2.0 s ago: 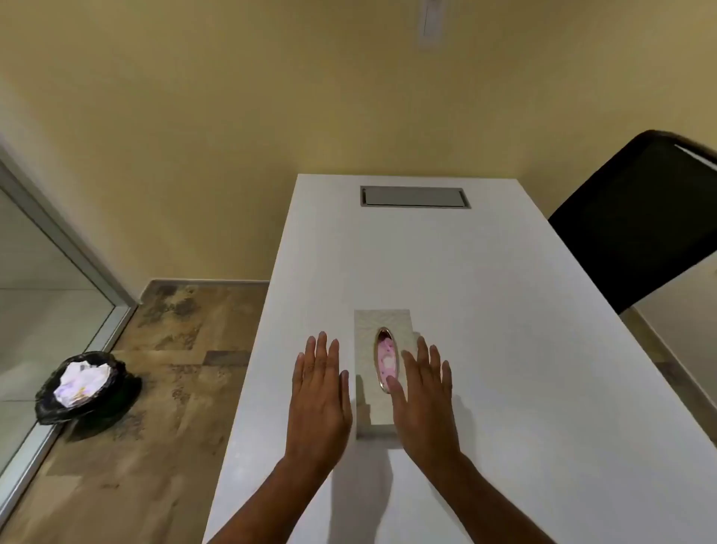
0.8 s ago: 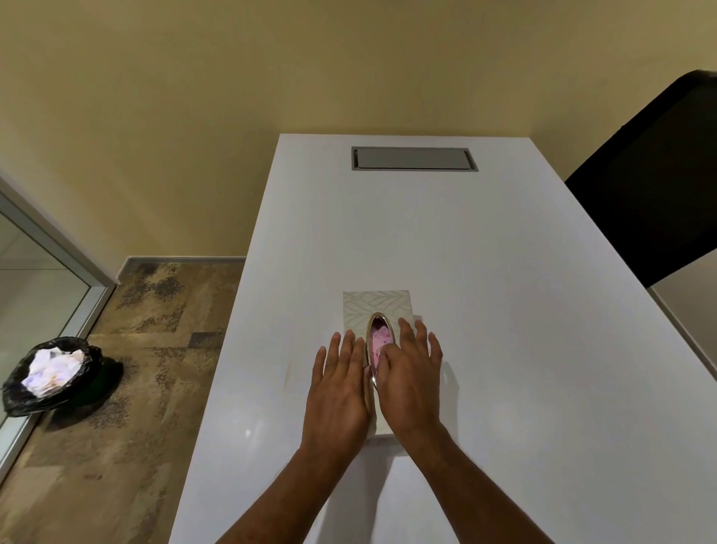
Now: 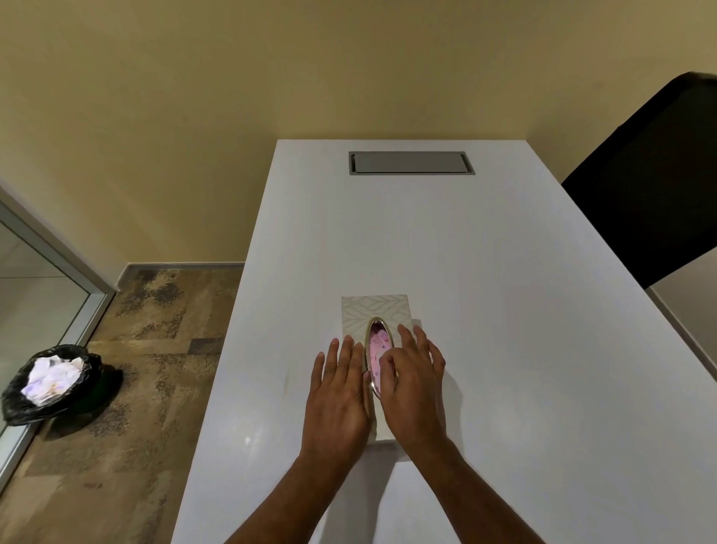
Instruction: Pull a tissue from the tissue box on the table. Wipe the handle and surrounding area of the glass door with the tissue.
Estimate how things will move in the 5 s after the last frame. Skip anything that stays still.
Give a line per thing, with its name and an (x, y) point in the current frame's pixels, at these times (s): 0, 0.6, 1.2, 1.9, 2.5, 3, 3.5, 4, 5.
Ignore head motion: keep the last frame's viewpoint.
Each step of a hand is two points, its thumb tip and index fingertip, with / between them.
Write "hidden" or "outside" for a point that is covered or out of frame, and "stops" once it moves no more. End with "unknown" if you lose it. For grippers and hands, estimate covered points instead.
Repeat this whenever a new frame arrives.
white tissue: hidden hidden (383, 354) (399, 342) (272, 345) hidden hidden hidden hidden
left hand: (370, 380)/(358, 339) (375, 381)/(359, 341) (377, 376)/(362, 350) (350, 361)/(331, 315) outside unknown
right hand: (382, 364)/(385, 365) (380, 365)/(382, 361) (394, 349)/(398, 344) (417, 319)/(393, 330) (265, 325)/(281, 315) unknown

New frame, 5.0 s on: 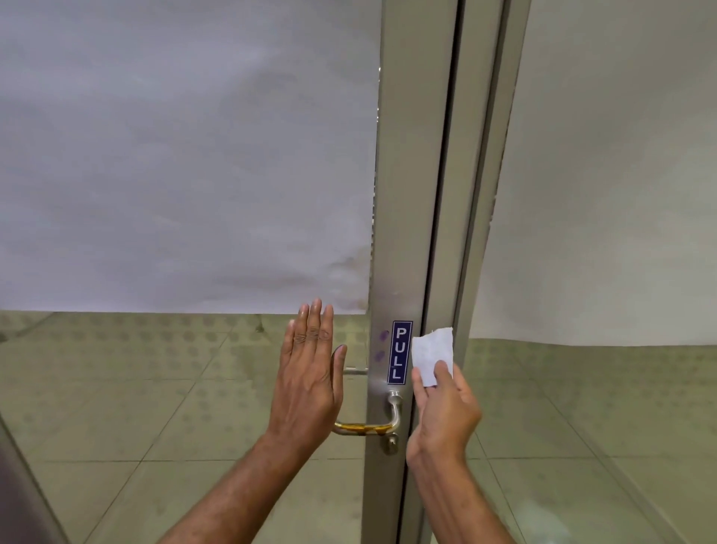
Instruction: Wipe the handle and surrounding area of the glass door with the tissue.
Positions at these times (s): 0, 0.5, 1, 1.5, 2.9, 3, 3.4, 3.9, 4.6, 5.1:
white tissue: (432, 354) (380, 324) (373, 366) (374, 365) (380, 336) (379, 325) (379, 326) (380, 356) (379, 358) (383, 363)
left hand: (338, 349)/(324, 306) (333, 328)/(321, 291) (336, 318)/(323, 281) (337, 306)/(323, 274) stops
right hand: (441, 366)/(444, 357) (387, 346)/(386, 322) (361, 409)/(379, 363) (355, 411)/(378, 365) (339, 378)/(379, 337) (338, 368)/(380, 327) (337, 372)/(377, 332) (342, 399)/(379, 358) (337, 404)/(378, 360) (343, 403)/(382, 368)

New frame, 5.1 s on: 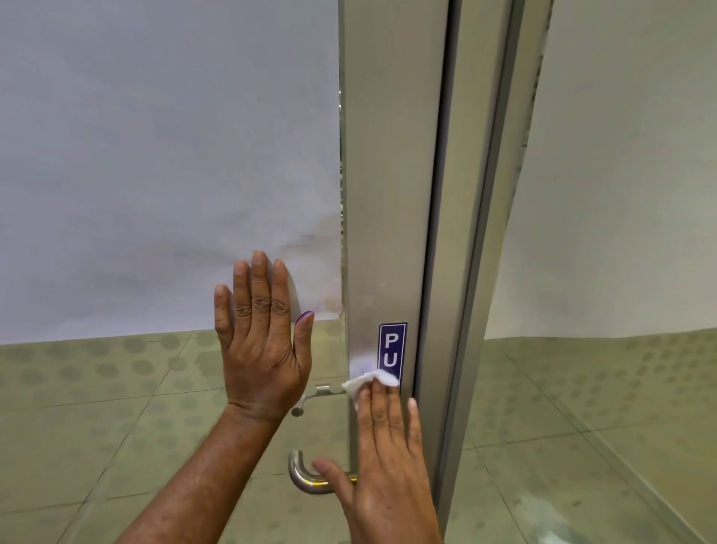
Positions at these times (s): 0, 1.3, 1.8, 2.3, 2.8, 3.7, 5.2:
white tissue: (367, 382) (362, 345) (359, 348) (356, 364) (352, 324) (353, 363) (382, 460)
right hand: (315, 451)/(366, 388) (303, 418)/(360, 345) (357, 394)/(363, 344) (376, 390)/(365, 355) (378, 344)/(363, 317) (375, 389)/(355, 347) (391, 472)/(376, 483)

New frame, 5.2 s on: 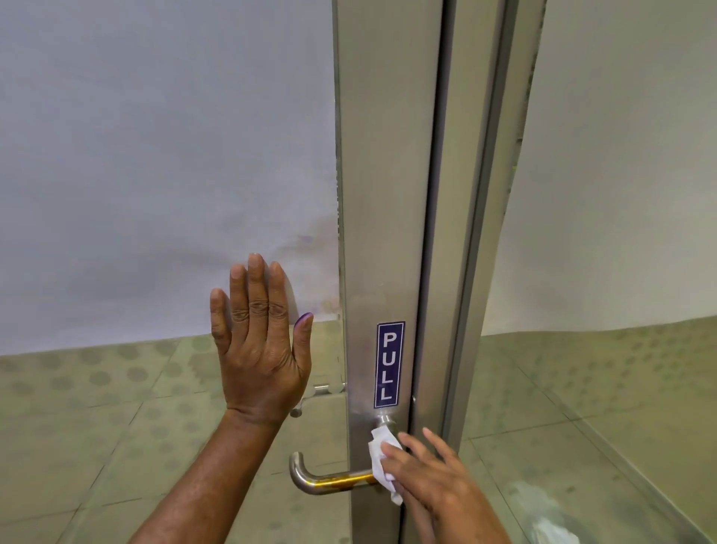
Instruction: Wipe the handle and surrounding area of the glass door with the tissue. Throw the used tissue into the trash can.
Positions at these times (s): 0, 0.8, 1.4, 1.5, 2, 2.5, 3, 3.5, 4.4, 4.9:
white tissue: (383, 459) (380, 471) (333, 495) (309, 494) (297, 458) (306, 480) (357, 476) (381, 474) outside hidden
left hand: (301, 310)/(265, 265) (301, 310)/(264, 267) (300, 308)/(262, 266) (300, 308)/(261, 266) (301, 309)/(265, 267) (302, 309)/(264, 267) (301, 309)/(265, 266) (297, 311)/(266, 265) outside unknown
right hand: (394, 471)/(378, 481) (422, 486)/(375, 444) (374, 496)/(335, 474) (349, 498)/(314, 477) (299, 486)/(289, 438) (327, 503)/(306, 493) (390, 489)/(361, 487) (369, 543)/(357, 498) outside unknown

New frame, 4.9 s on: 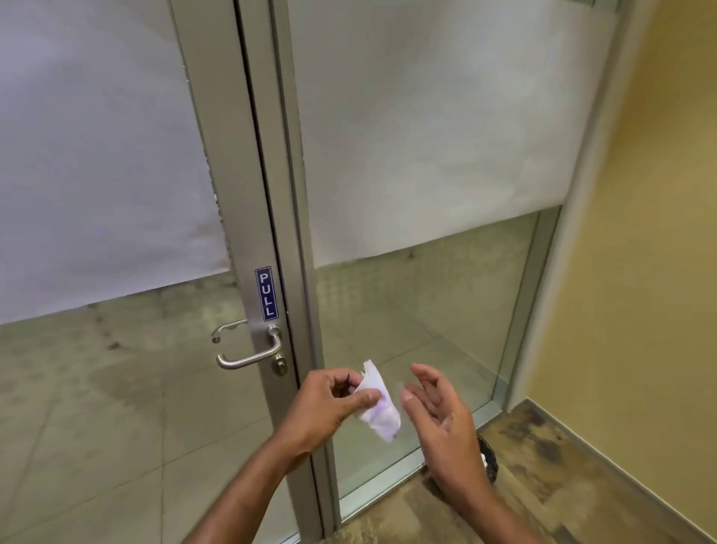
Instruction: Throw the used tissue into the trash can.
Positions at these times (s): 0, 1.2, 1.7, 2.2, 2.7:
white tissue: (379, 404) (535, 387) (528, 400) (507, 419) (491, 435)
left hand: (379, 397)/(375, 401) (536, 387)/(523, 385) (519, 405)/(516, 396) (494, 418)/(493, 415) (481, 435)/(480, 431)
right hand: (402, 395)/(409, 368) (544, 377)/(543, 375) (539, 397)/(539, 394) (519, 420)/(519, 415) (502, 436)/(500, 431)

